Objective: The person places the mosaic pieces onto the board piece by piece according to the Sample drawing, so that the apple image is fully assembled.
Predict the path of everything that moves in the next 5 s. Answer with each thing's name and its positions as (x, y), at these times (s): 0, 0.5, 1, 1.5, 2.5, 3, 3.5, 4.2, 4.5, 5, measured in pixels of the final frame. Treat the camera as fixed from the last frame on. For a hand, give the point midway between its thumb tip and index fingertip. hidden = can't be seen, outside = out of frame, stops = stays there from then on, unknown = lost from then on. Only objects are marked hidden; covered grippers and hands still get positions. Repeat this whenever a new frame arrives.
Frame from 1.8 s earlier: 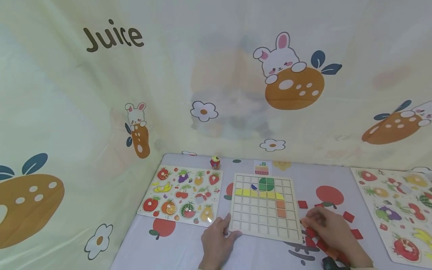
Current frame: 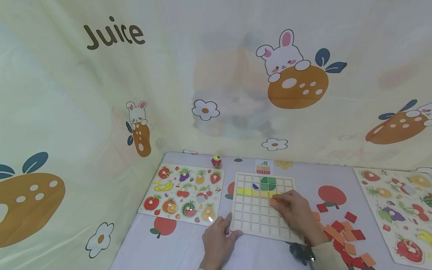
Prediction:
orange square mosaic tile: (316, 216) (316, 216) (316, 216) (313, 213) (307, 208) (283, 204) (276, 208) (274, 211) stops
right hand: (277, 198) (277, 199) (278, 200) (310, 202) (308, 202) (288, 199) (279, 204) (277, 207) (283, 205) (316, 217)

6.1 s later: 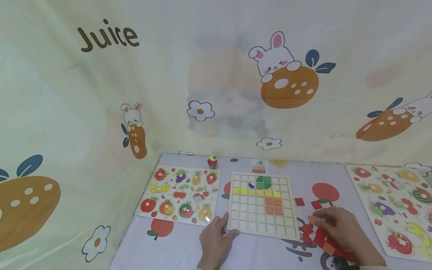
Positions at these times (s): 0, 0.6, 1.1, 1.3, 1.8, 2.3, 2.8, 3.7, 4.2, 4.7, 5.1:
orange square mosaic tile: (313, 219) (305, 201) (285, 191) (277, 191) (263, 200) stops
orange square mosaic tile: (324, 227) (324, 227) (324, 227) (324, 227) (324, 227) (324, 227) (324, 227) (324, 226) (323, 226) (325, 227) (322, 216)
right hand: (315, 215) (305, 194) (289, 187) (282, 188) (268, 198) (266, 198) (265, 198) (303, 201) (324, 223) (324, 223) (320, 210)

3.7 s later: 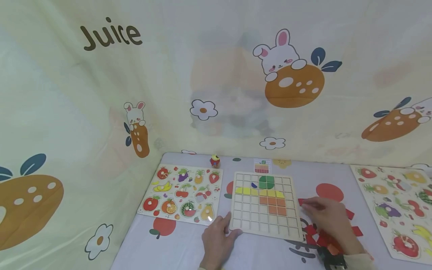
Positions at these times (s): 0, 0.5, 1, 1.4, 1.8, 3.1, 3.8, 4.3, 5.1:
orange square mosaic tile: (327, 227) (327, 227) (329, 228) (326, 217) (308, 204) (264, 208) stops
right hand: (306, 202) (328, 224) (328, 224) (324, 210) (310, 200) (267, 205) (268, 205) (270, 204) (345, 221)

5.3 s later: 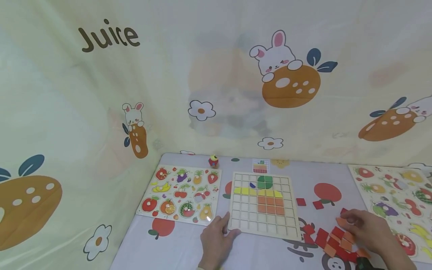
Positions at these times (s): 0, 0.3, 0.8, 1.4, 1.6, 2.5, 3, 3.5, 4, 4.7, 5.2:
orange square mosaic tile: (342, 222) (341, 220) (318, 204) (278, 193) (265, 196) (254, 199) stops
right hand: (344, 221) (342, 216) (321, 198) (282, 190) (270, 193) (260, 197) (259, 196) (311, 205) (342, 233) (346, 233) (351, 238)

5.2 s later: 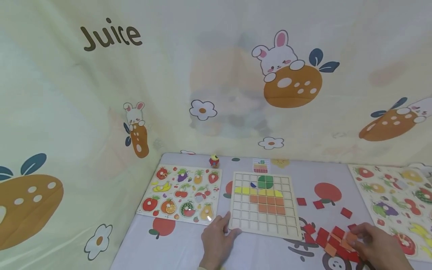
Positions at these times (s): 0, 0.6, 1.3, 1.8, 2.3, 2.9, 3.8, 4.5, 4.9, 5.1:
orange square mosaic tile: (351, 236) (326, 207) (273, 199) (258, 205) (255, 207) stops
orange square mosaic tile: (331, 250) (331, 250) (331, 250) (331, 250) (331, 250) (331, 250) hidden (324, 236) (323, 235) (322, 239)
right hand: (351, 237) (328, 202) (278, 194) (262, 201) (259, 203) (259, 204) (312, 222) (324, 230) (320, 232) (320, 239)

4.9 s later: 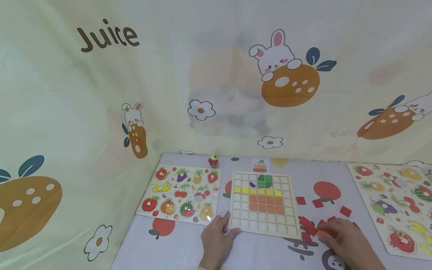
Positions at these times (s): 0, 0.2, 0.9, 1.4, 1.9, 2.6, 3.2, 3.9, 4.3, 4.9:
orange square mosaic tile: (323, 234) (322, 238) (316, 231) (302, 210) (284, 199) (251, 198) (244, 197) stops
right hand: (320, 231) (319, 238) (316, 226) (303, 205) (285, 194) (256, 196) (250, 195) (254, 194) (296, 202) (348, 239)

